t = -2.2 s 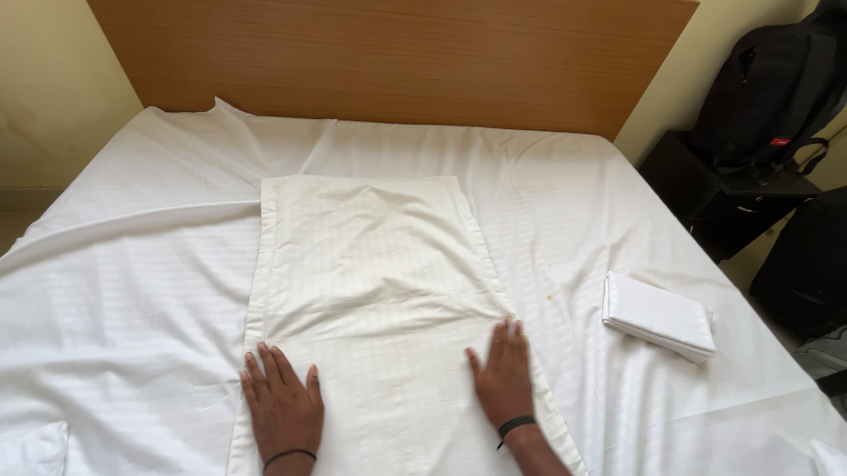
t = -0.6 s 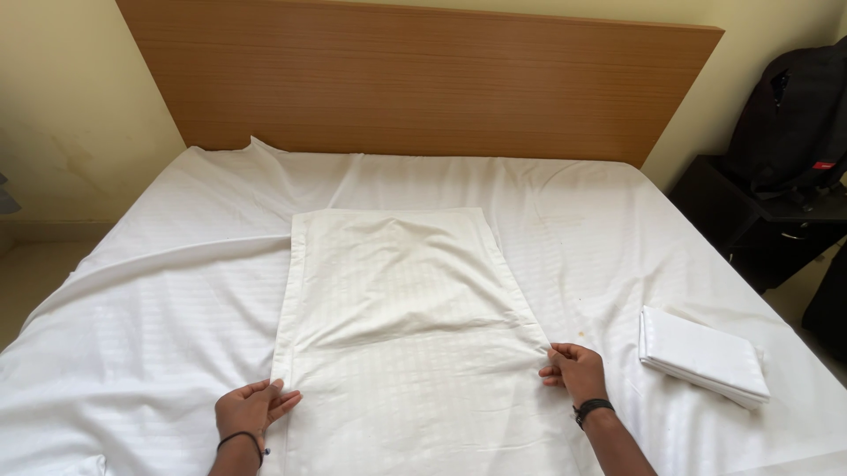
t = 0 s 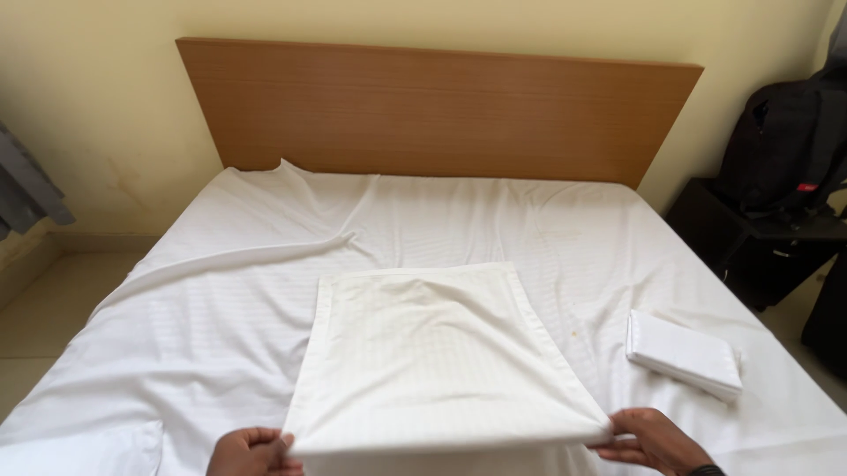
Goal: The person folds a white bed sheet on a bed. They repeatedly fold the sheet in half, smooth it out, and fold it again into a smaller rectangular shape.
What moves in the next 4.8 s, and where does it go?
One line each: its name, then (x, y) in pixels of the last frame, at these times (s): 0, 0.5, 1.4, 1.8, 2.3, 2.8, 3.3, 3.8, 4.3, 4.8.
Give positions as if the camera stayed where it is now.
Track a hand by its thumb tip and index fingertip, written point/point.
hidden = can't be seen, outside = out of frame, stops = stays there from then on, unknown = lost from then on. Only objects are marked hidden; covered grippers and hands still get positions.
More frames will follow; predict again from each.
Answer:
off-white rectangular sheet: (437, 377) (431, 424) stops
right hand: (609, 409)/(598, 418) outside (460, 456)/(504, 428) (510, 448)/(553, 433) (495, 435)/(530, 407) (442, 453)/(444, 415) (495, 411)/(526, 383) (469, 409)/(488, 374) (445, 419)/(456, 378) (510, 389)/(537, 358)

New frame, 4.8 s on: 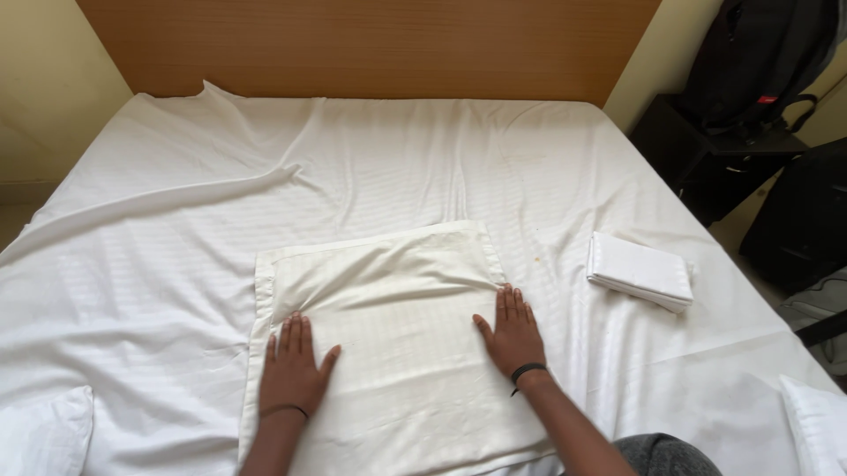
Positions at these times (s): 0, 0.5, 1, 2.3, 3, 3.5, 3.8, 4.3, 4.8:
off-white rectangular sheet: (390, 344) (406, 347) (402, 340) (414, 415) (413, 372) stops
left hand: (335, 344)/(307, 312) (256, 353)/(251, 361) (263, 334)/(262, 347) (283, 447)/(247, 452) (276, 407)/(242, 413) (275, 446)/(249, 452) (264, 447)/(249, 453) (246, 449)/(241, 454) (255, 459)/(243, 463)
right hand: (477, 315)/(504, 284) (529, 307)/(539, 297) (526, 297)/(525, 299) (545, 392)/(573, 406) (563, 345)/(566, 354) (550, 372)/(566, 376) (553, 370)/(566, 372) (562, 360)/(568, 364) (570, 374)/(575, 376)

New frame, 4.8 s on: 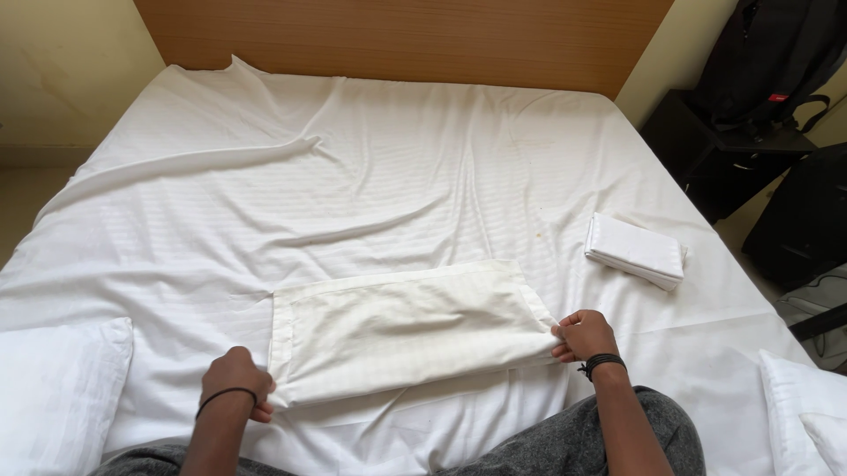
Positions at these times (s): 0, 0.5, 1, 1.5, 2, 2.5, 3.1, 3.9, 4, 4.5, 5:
left hand: (270, 384)/(259, 387) (262, 380)/(257, 379) (406, 360)/(394, 322) (351, 329)/(307, 306) (409, 337)/(404, 301) (350, 311)/(316, 284) (408, 316)/(397, 284) (429, 335)/(419, 297) (419, 328)/(406, 293) (375, 313)/(342, 287) (369, 301)/(348, 271)
right hand: (554, 330)/(558, 333) (549, 323)/(554, 331) (392, 355)/(408, 319) (461, 309)/(504, 285) (409, 335)/(411, 296) (457, 300)/(484, 271) (414, 316)/(416, 282) (410, 329)/(424, 293) (422, 320)/(445, 285) (461, 294)/(490, 267) (465, 287)/(489, 260)

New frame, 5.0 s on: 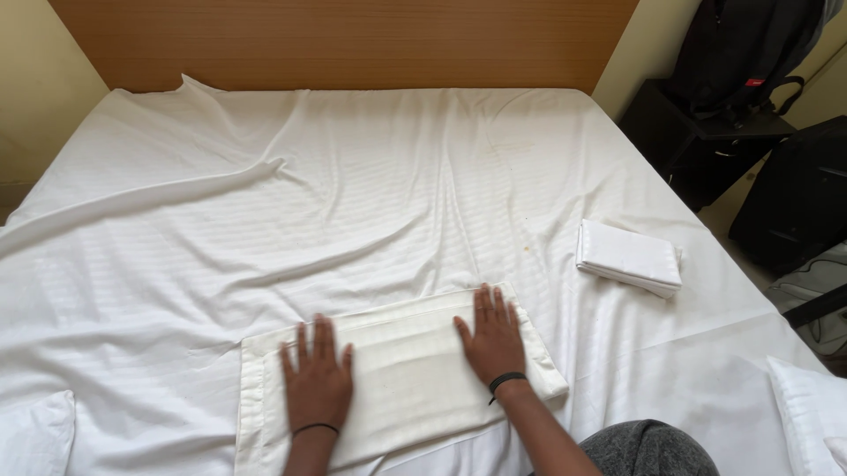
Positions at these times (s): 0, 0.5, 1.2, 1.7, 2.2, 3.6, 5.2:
off-white rectangular sheet: (394, 377) (407, 377) (402, 397) (405, 396) (406, 390) (404, 354) (433, 412)
left hand: (350, 349)/(325, 317) (280, 347)/(279, 335) outside/(257, 473) (267, 445)/(225, 436) (243, 421)/(244, 406) (215, 359)/(209, 336) (162, 455)/(203, 430)
right hand: (455, 320)/(479, 288) (499, 303)/(494, 290) (542, 397)/(556, 389) (539, 368)/(554, 347) (539, 359)/(550, 344) (603, 288)/(590, 266) unknown

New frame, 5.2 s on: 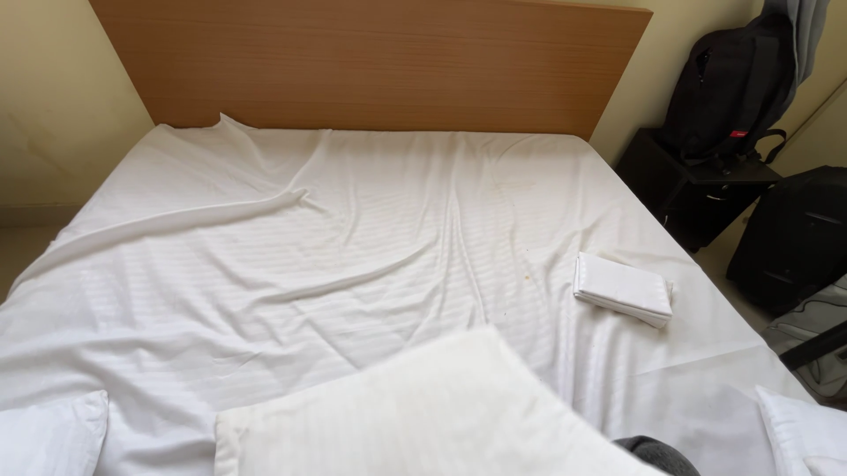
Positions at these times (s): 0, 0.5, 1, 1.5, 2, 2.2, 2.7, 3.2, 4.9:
off-white rectangular sheet: (437, 420) (384, 299) (368, 71) (359, 295) (364, 306) stops
left hand: (200, 433)/(233, 418) (196, 232)/(226, 224) (69, 220)/(99, 235) (246, 418)/(238, 429) (256, 453)/(235, 453) (254, 465)/(227, 466) (253, 442)/(236, 456) (238, 457)/(226, 462) (231, 467)/outside

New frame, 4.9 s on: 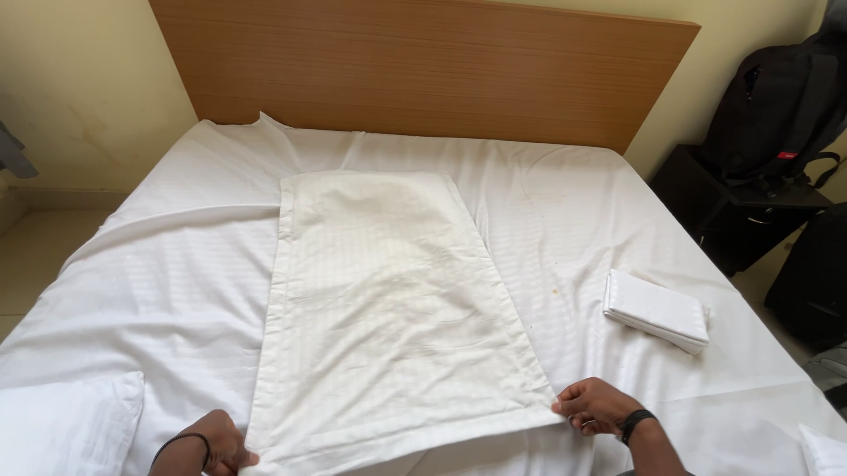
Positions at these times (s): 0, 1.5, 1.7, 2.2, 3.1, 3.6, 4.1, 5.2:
left hand: (249, 460)/(232, 468) (397, 399)/(378, 365) (360, 375)/(326, 347) (409, 380)/(398, 343) (406, 347)/(397, 314) (337, 329)/(300, 308) (368, 328)/(353, 296) (271, 311)/(264, 317)
right hand: (551, 404)/(557, 406) (400, 394)/(414, 357) (454, 371)/(481, 335) (388, 375)/(397, 340) (396, 340)/(404, 311) (445, 331)/(472, 304) (415, 315)/(427, 282) (518, 285)/(520, 291)

